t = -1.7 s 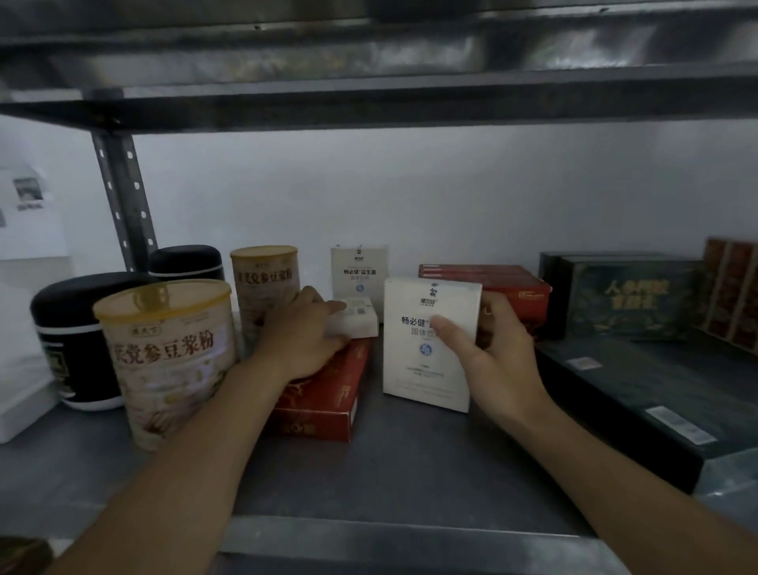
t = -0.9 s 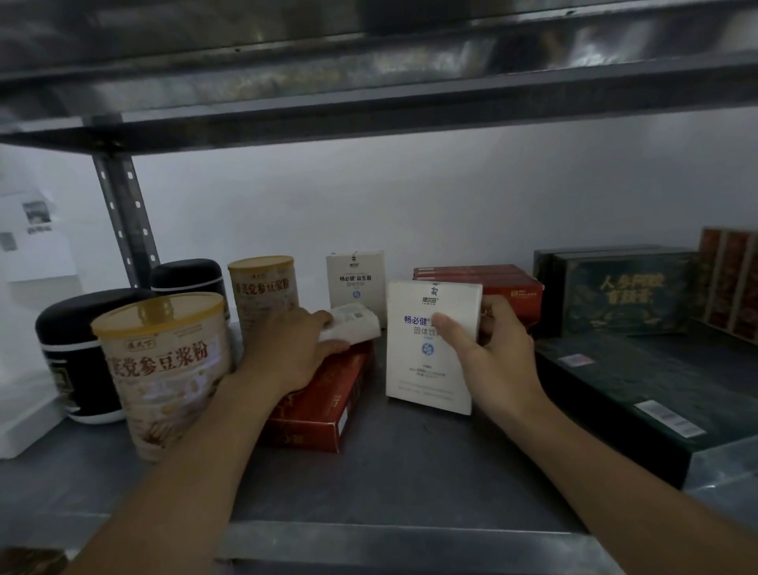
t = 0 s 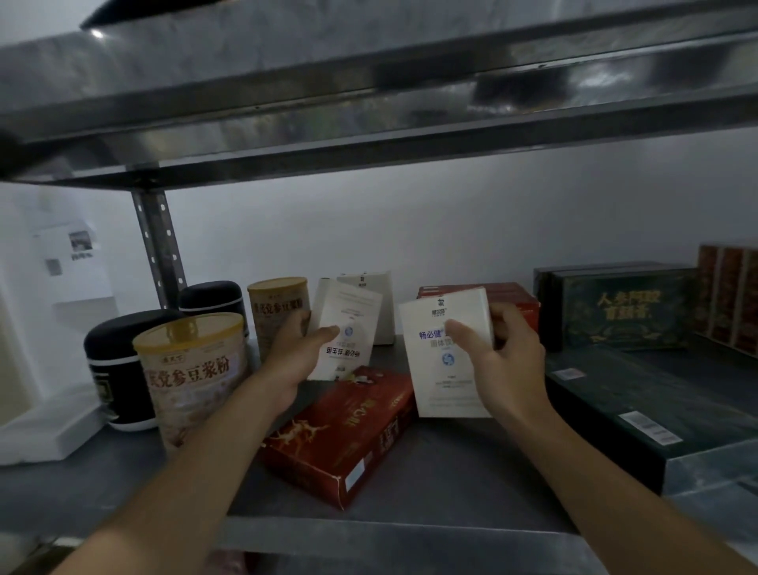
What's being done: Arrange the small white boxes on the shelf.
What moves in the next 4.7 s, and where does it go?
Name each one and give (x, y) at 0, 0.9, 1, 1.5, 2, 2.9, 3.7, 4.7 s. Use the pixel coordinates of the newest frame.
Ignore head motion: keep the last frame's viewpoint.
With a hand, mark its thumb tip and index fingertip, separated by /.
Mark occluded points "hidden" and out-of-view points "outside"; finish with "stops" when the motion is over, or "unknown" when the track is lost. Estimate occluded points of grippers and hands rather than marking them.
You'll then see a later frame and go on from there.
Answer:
small white probiotic box: (345, 331) (363, 337) (359, 334) (353, 331) (361, 325) (364, 316) stops
left hand: (335, 325)/(325, 312) (349, 361)/(335, 319) (342, 335)/(323, 302) (357, 347)/(324, 289) (355, 334)/(339, 307) (363, 338)/(341, 311) (376, 337)/(350, 316) (357, 328)/(324, 313)
right hand: (450, 320)/(470, 310) (452, 367)/(469, 333) (449, 370)/(464, 334) (449, 371)/(457, 329) (448, 376)/(457, 331) stops

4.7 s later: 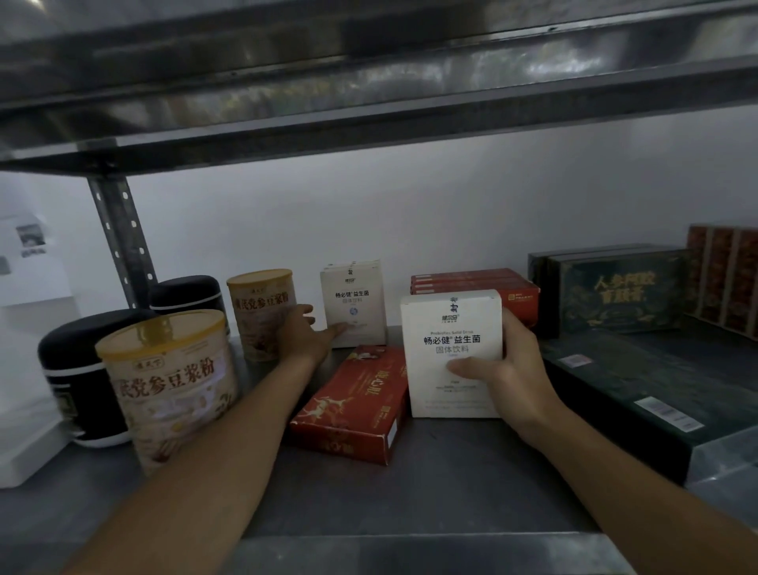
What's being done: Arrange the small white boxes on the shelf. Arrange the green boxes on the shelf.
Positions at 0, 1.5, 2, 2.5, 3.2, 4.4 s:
small white probiotic box: (454, 354) (348, 317) (347, 320) (353, 315) stops
dark green box with gold lettering: (657, 398) (657, 398) (657, 398) (657, 398) (657, 398) (620, 388)
small red box with deer design: (353, 401) (349, 439) (356, 439) (354, 440) (360, 438) (353, 423)
left hand: (348, 321)/(311, 306) (385, 408)/(392, 369) (382, 409)/(389, 369) (382, 408)/(385, 376) (382, 408)/(383, 371) (543, 393)/(524, 332)
right hand: (446, 369)/(458, 319) (346, 328)/(371, 302) (347, 340)/(367, 314) (352, 330)/(381, 313) (355, 332)/(384, 317) (635, 434)/(635, 361)

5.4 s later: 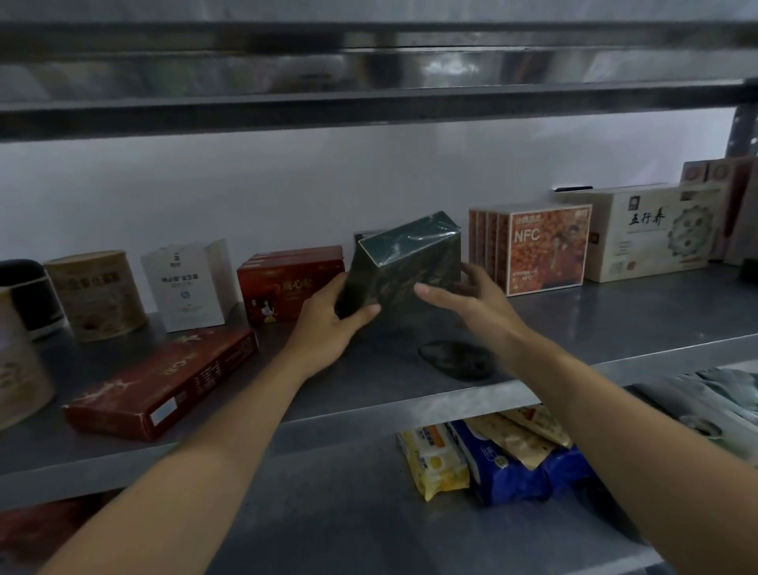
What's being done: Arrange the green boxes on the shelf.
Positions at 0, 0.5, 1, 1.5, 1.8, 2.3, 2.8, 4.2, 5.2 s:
dark green box with gold lettering: (403, 270) (370, 242) (407, 274) (431, 285) (426, 277) (422, 270) stops
left hand: (379, 304)/(377, 271) (364, 277)/(362, 256) (360, 288)/(337, 269) (393, 305)/(373, 277) (394, 297)/(373, 274) (400, 289)/(372, 262) (391, 287)/(379, 267) (378, 286)/(373, 272) (366, 287)/(341, 270)
right hand: (418, 289)/(443, 262) (404, 280)/(416, 279) (449, 280)/(460, 264) (458, 289)/(484, 250) (452, 290)/(474, 247) (434, 279)/(453, 247) (433, 274)/(449, 253) (429, 273)/(453, 246) (414, 297)/(438, 259)

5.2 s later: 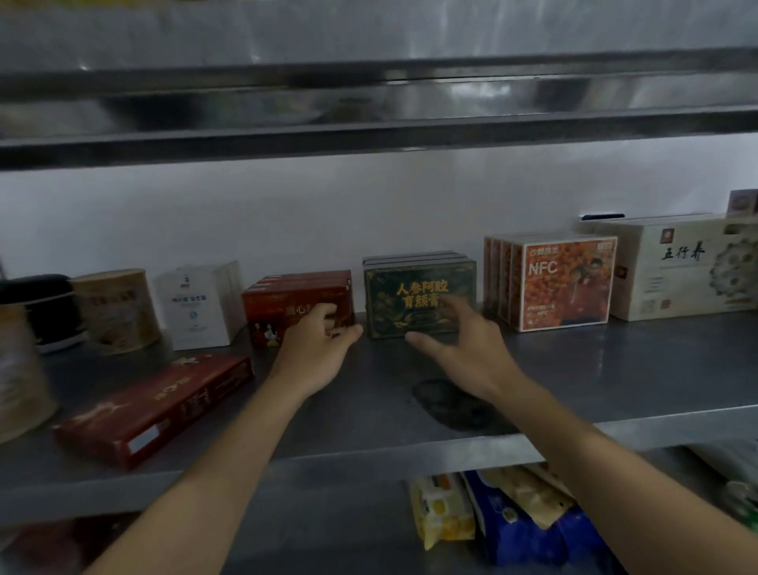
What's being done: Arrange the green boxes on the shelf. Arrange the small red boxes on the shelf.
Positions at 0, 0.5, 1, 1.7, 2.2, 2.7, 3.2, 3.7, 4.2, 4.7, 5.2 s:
small red box with deer design: (156, 403) (156, 403) (194, 395) (219, 364) (247, 359) (289, 341) (304, 330) (309, 326) stops
left hand: (360, 319)/(338, 299) (228, 324)/(210, 304) (168, 372)/(159, 338) (158, 388)/(165, 351) (181, 338)/(193, 334) (235, 348)/(224, 326) (259, 335)/(250, 319) (266, 332)/(257, 318) stops
right hand: (408, 333)/(438, 292) (263, 346)/(306, 308) (183, 409)/(202, 360) (216, 367)/(249, 322) (253, 342)/(277, 305) (296, 344)/(319, 303) (316, 347)/(336, 305) (320, 341)/(338, 304) (320, 341)/(340, 305) (321, 340)/(343, 307) (319, 331)/(341, 309)

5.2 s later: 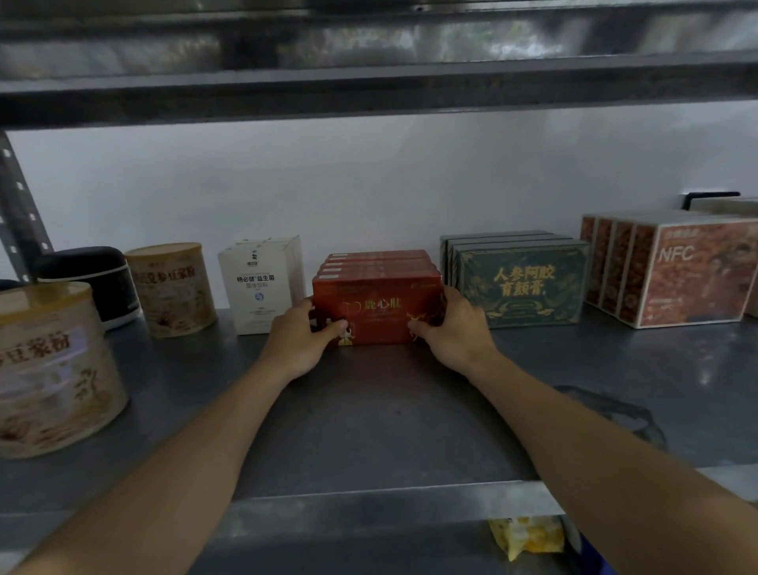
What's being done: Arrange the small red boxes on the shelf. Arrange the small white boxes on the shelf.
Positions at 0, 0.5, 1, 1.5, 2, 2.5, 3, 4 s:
left hand: (347, 319)/(332, 301) (336, 318)/(315, 298) (259, 330)/(236, 302) outside outside outside outside outside
right hand: (409, 320)/(429, 295) (416, 315)/(440, 299) (330, 327)/(373, 281) (41, 478)/(138, 366) outside outside outside outside

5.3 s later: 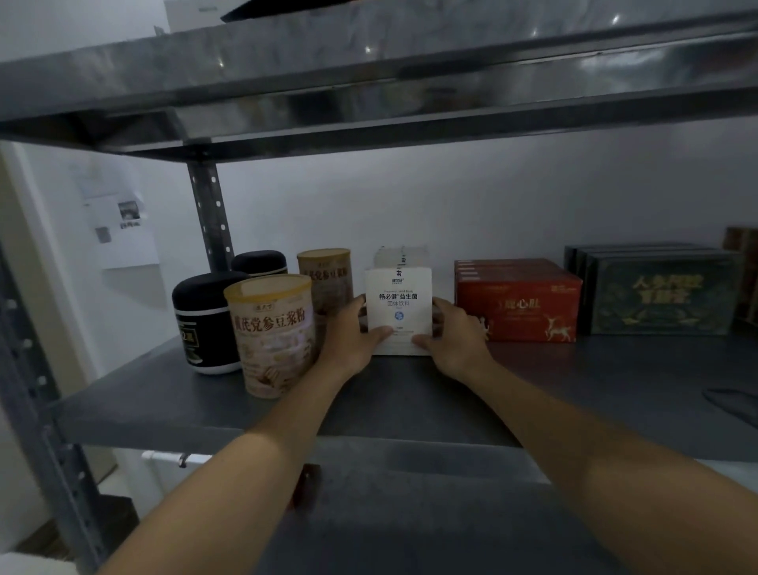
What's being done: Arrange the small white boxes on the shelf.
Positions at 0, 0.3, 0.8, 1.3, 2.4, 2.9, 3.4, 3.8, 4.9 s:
left hand: (392, 329)/(382, 297) (392, 314)/(383, 288) (392, 311)/(385, 290) (394, 312)/(385, 291) (386, 317)/(374, 302) (380, 297)/(377, 293) (383, 295)/(374, 284) (386, 301)/(373, 289) (389, 301)/(376, 292)
right hand: (415, 340)/(421, 303) (415, 324)/(423, 297) (415, 322)/(423, 298) (416, 321)/(430, 305) (422, 328)/(436, 323) (412, 302)/(426, 304) (415, 303)/(427, 304) (414, 311)/(425, 298) (412, 311)/(423, 294)

